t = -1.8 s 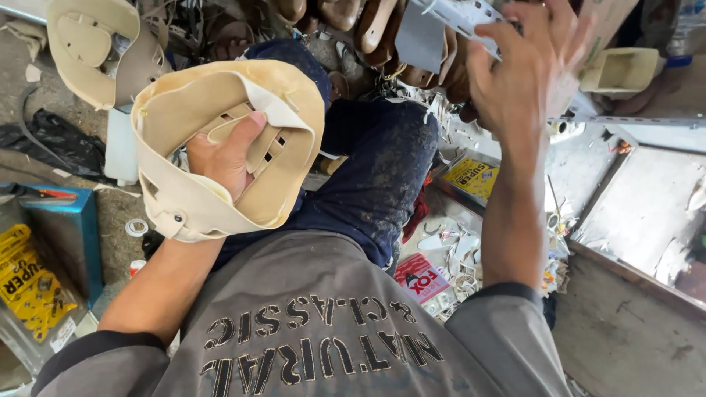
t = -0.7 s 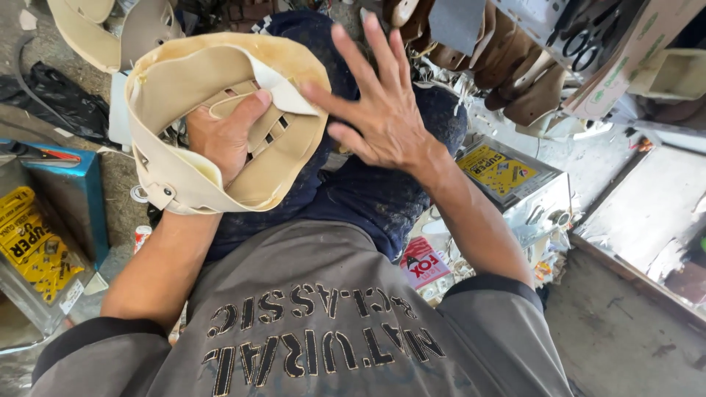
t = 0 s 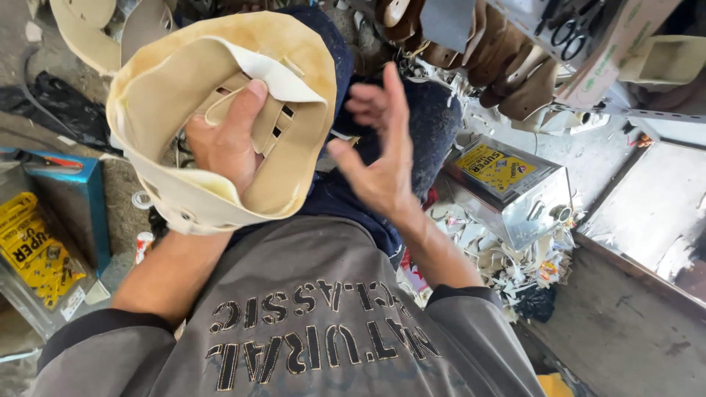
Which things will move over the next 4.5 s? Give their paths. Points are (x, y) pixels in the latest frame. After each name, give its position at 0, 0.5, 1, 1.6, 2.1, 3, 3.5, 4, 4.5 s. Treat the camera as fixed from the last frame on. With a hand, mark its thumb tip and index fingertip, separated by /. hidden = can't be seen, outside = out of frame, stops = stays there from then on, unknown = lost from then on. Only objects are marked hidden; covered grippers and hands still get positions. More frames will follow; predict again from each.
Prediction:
beige leather shoe upper: (221, 121) (268, 159) (250, 115) (233, 105) (231, 108) (221, 99) (222, 99) (250, 107) (253, 105)
left hand: (258, 85)/(254, 72) (305, 128)/(293, 103) (293, 102)/(272, 76) (288, 97)/(263, 43) (292, 99)/(287, 82) (274, 87)/(266, 66) (269, 84)/(257, 63) (280, 101)/(274, 71) (278, 106)/(277, 85)
right hand: (334, 140)/(393, 70) (474, 61)/(559, 35) outside (319, 129)/(299, 83) (317, 146)/(294, 112) (332, 150)/(311, 110) (346, 159)/(325, 126) (321, 130)/(399, 68) (307, 111)/(378, 58)

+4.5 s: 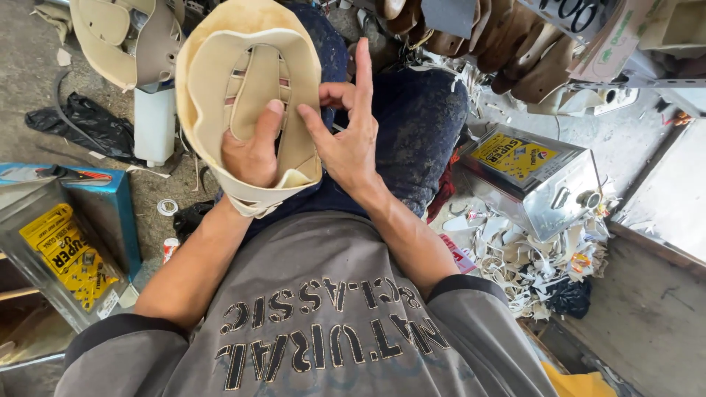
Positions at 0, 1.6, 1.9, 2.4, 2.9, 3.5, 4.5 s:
beige leather shoe upper: (250, 105) (264, 94) (265, 91) (261, 85) (257, 93) (245, 95) (233, 100)
left hand: (275, 104)/(273, 83) (284, 84)/(270, 52) (287, 85)/(275, 53) (283, 77)/(270, 46) (279, 81)/(260, 53) (272, 78)/(255, 46) (256, 77)/(243, 49)

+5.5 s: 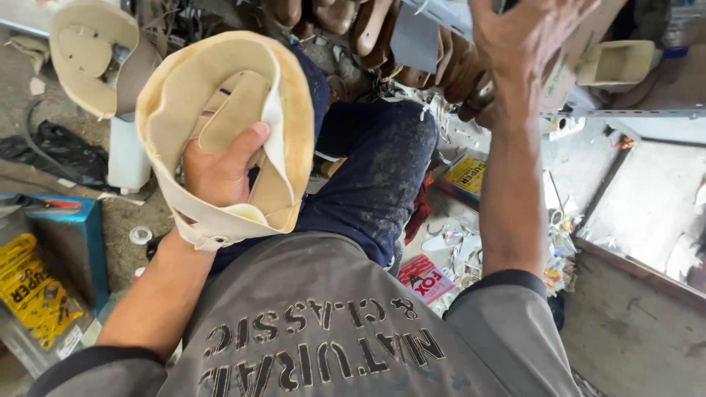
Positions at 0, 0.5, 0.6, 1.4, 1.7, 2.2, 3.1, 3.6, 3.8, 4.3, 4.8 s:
beige leather shoe upper: (226, 138) (301, 214) (305, 236) (278, 242) (278, 234) (274, 228) (240, 164) (289, 192) (293, 210) (298, 215) (289, 221)
left hand: (276, 120)/(244, 93) (346, 211)/(342, 178) (349, 235)/(351, 202) (324, 229)/(320, 195) (326, 215)/(321, 177) (324, 203)/(312, 170) (281, 152)/(258, 108) (324, 192)/(320, 151) (328, 212)/(328, 170) (335, 217)/(334, 174) (319, 212)/(317, 161)

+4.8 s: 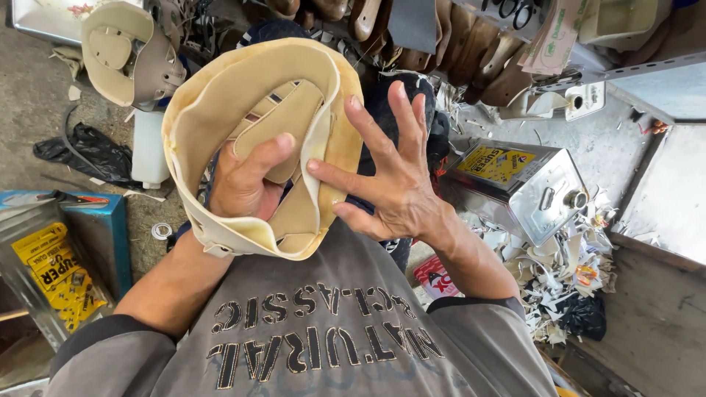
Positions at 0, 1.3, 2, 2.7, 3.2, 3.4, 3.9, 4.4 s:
beige leather shoe upper: (263, 149) (234, 115) (258, 135) (241, 129) (212, 118) (204, 119) (220, 117) (285, 142)
left hand: (290, 137)/(290, 93) (265, 98)/(254, 66) (290, 129)/(287, 91) (264, 113)/(267, 84) (239, 93)/(234, 67) (229, 93)/(228, 68) (234, 116)/(230, 84) (284, 145)/(291, 106)

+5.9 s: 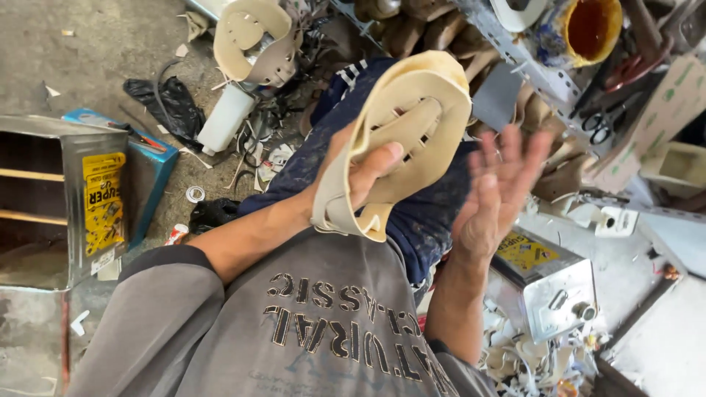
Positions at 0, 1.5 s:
beige leather shoe upper: (395, 143) (379, 14)
left hand: (397, 146)/(406, 114) outside
right hand: (481, 178)/(543, 140) (463, 136)/(541, 106)

